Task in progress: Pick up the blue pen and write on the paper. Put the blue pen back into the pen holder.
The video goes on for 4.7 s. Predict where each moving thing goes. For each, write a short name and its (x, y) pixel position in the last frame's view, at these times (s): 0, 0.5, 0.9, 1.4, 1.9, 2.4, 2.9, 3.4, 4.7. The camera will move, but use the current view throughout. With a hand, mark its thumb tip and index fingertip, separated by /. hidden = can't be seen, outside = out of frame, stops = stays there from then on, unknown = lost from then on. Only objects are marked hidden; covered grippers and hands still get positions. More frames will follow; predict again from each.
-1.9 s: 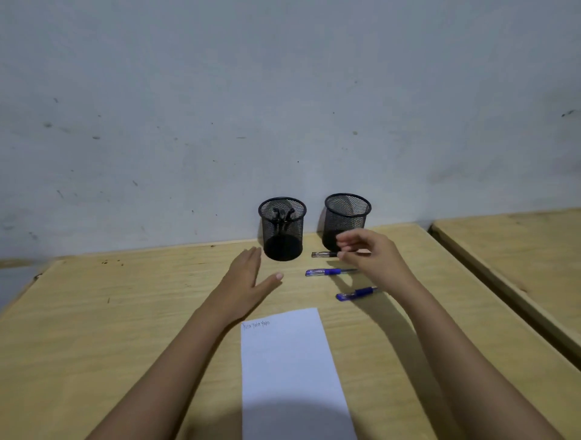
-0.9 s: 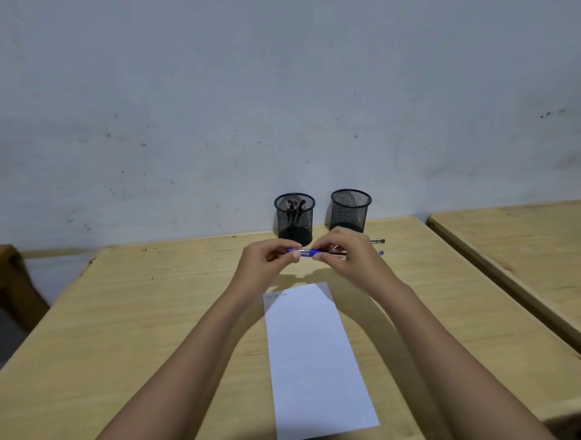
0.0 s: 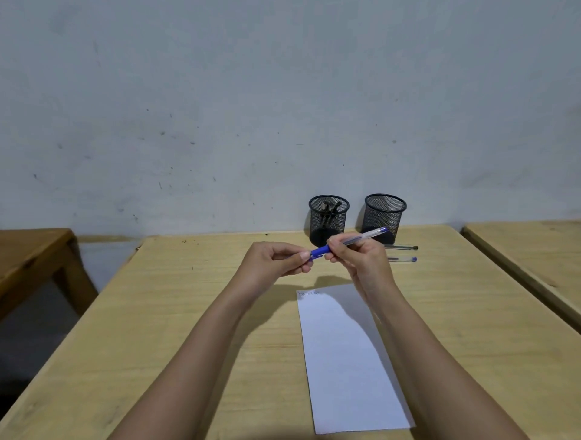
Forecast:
blue pen: (345, 243) (369, 248) (373, 248) (355, 270) (351, 268) (350, 267) (350, 268) (367, 269) (403, 258)
blue pen cap: (304, 259) (285, 275) (288, 266) (284, 266) (284, 266) (284, 266) (284, 266) (284, 266) (340, 260)
left hand: (308, 256)/(313, 254) (284, 273)/(286, 272) (298, 264)/(293, 250) (324, 328)/(307, 287) (323, 326)/(308, 287) (323, 327)/(308, 287) (323, 328)/(308, 287) (324, 326)/(308, 288) (335, 265)/(337, 257)
right hand: (328, 242)/(325, 244) (353, 243)/(357, 243) (353, 243)/(345, 244) (322, 279)/(333, 276) (319, 283)/(329, 280) (321, 283)/(334, 281) (323, 283)/(338, 281) (333, 275)/(347, 274) (367, 257)/(371, 255)

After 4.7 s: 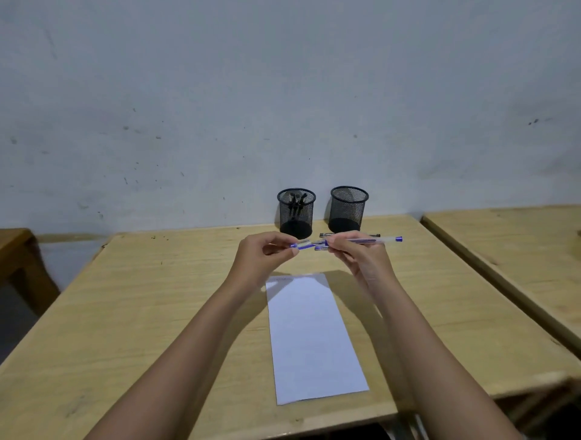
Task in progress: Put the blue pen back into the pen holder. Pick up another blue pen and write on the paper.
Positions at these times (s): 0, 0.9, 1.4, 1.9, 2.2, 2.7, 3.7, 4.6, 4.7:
blue pen: (358, 240) (381, 233) (375, 231) (411, 190) (381, 183) (354, 203) stops
blue pen: (345, 248) (345, 248) (345, 248) (345, 248) (345, 248) (345, 248) (353, 238) (341, 222) (361, 217)
blue pen cap: (301, 245) (337, 232) (348, 215) (437, 175) (398, 169) (367, 194) stops
blue pen cap: (323, 248) (323, 248) (323, 248) (323, 248) hidden hidden (325, 237) (308, 236) (303, 239)
left hand: (298, 250)/(300, 242) (331, 236)/(335, 228) (344, 212)/(348, 204) (360, 201)/(343, 187) (362, 208)/(335, 195) (356, 213)/(341, 194) (331, 238)/(334, 231) (309, 233)/(318, 241) (291, 234)/(299, 244)
right hand: (327, 241)/(330, 239) (356, 235)/(356, 230) (379, 248)/(381, 236) (392, 197)/(402, 192) (370, 187)/(372, 185) (368, 207)/(374, 194) (351, 236)/(344, 232) (339, 215)/(335, 218) (363, 213)/(360, 214)

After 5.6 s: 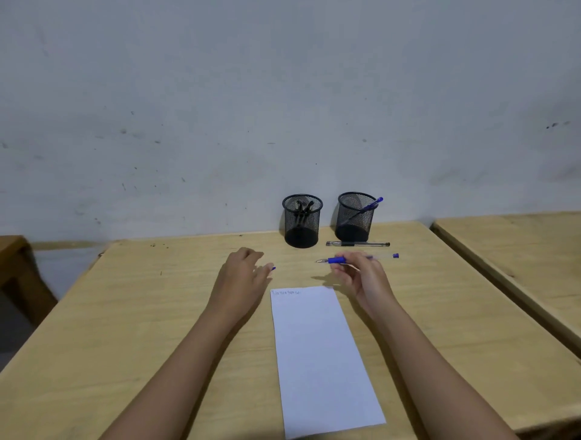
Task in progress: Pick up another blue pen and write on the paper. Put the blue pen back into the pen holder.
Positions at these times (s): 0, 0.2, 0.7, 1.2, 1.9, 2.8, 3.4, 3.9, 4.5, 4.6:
blue pen: (358, 259) (341, 257) (333, 266) (331, 266) (332, 264) (348, 266) (351, 249) (364, 249) (368, 249) (361, 250)
blue pen cap: (270, 269) (265, 274) (265, 274) (265, 274) (265, 274) (265, 274) (272, 274) (298, 262) (304, 261) (308, 261)
left hand: (269, 261)/(262, 251) (303, 307)/(294, 276) (308, 334)/(292, 290) (309, 335)/(292, 290) (309, 334)/(292, 290) (305, 321)/(289, 286) (265, 274)/(268, 273) (295, 272)/(293, 264) (300, 273)/(299, 262) (305, 274)/(304, 262)
right hand: (343, 254)/(338, 256) (316, 253)/(315, 257) (303, 281)/(318, 277) (304, 282)/(317, 278) (307, 283)/(321, 278) (310, 271)/(323, 270) (323, 250)/(323, 249) (334, 248)/(338, 247) (337, 249)/(342, 247) (331, 252)/(336, 252)

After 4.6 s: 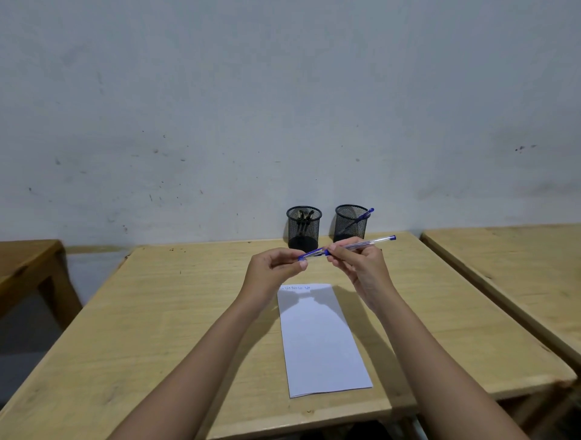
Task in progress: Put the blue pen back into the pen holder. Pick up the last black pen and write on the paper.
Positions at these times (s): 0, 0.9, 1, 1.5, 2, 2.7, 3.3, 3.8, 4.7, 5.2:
blue pen: (352, 247) (345, 248) (346, 250) (389, 230) (386, 203) (357, 220) stops
black pen: (355, 250) (355, 250) (355, 250) (355, 250) (355, 250) (355, 250) (350, 251) (350, 250) (329, 234) (354, 254)
blue pen cap: (309, 255) (308, 252) (307, 248) (399, 206) (407, 193) hidden hidden hidden hidden hidden
black pen cap: (333, 250) (333, 250) (333, 250) (333, 250) (333, 250) (333, 250) (330, 248) (322, 250) (296, 243) (264, 275)
left hand: (306, 265)/(305, 256) (309, 261)/(309, 251) (307, 254)/(309, 245) (351, 213)/(344, 205) (366, 218)/(340, 212) (343, 262)/(333, 242) (335, 264)/(321, 255) (323, 247)/(326, 245) (294, 244)/(301, 245) (264, 275)/(266, 273)
right hand: (327, 247)/(331, 247) (344, 247)/(343, 245) (354, 254)/(352, 249) (382, 243)/(386, 236) (376, 205)/(382, 201) (364, 243)/(362, 237) (359, 252)/(356, 252) (356, 249)/(353, 250) (322, 226)/(319, 231) (341, 249)/(340, 248)

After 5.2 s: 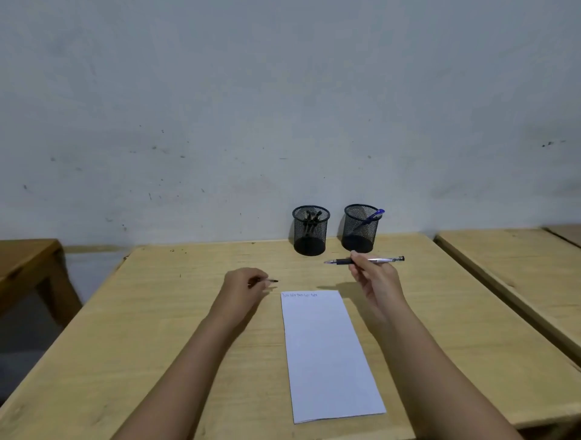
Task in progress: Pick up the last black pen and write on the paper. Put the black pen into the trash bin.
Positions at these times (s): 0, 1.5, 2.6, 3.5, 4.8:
black pen: (365, 260) (344, 271) (358, 273) (375, 269) (402, 246)
black pen cap: (268, 280) (273, 287) hidden (311, 271) (392, 273)
left hand: (268, 281)/(270, 278) (326, 332)/(312, 294) (300, 294)/(289, 273) (315, 279)/(314, 267) (371, 276)/(366, 258)
right hand: (352, 255)/(351, 254) (320, 285)/(333, 281) (327, 272)/(341, 273) (349, 264)/(358, 267) (392, 248)/(392, 252)

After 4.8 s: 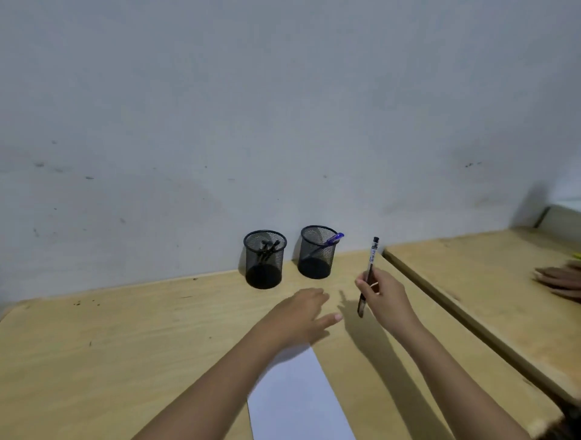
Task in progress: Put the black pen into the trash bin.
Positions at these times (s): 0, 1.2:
black pen: (369, 277) outside
left hand: (341, 315)/(331, 290) outside
right hand: (358, 279)/(358, 283) outside

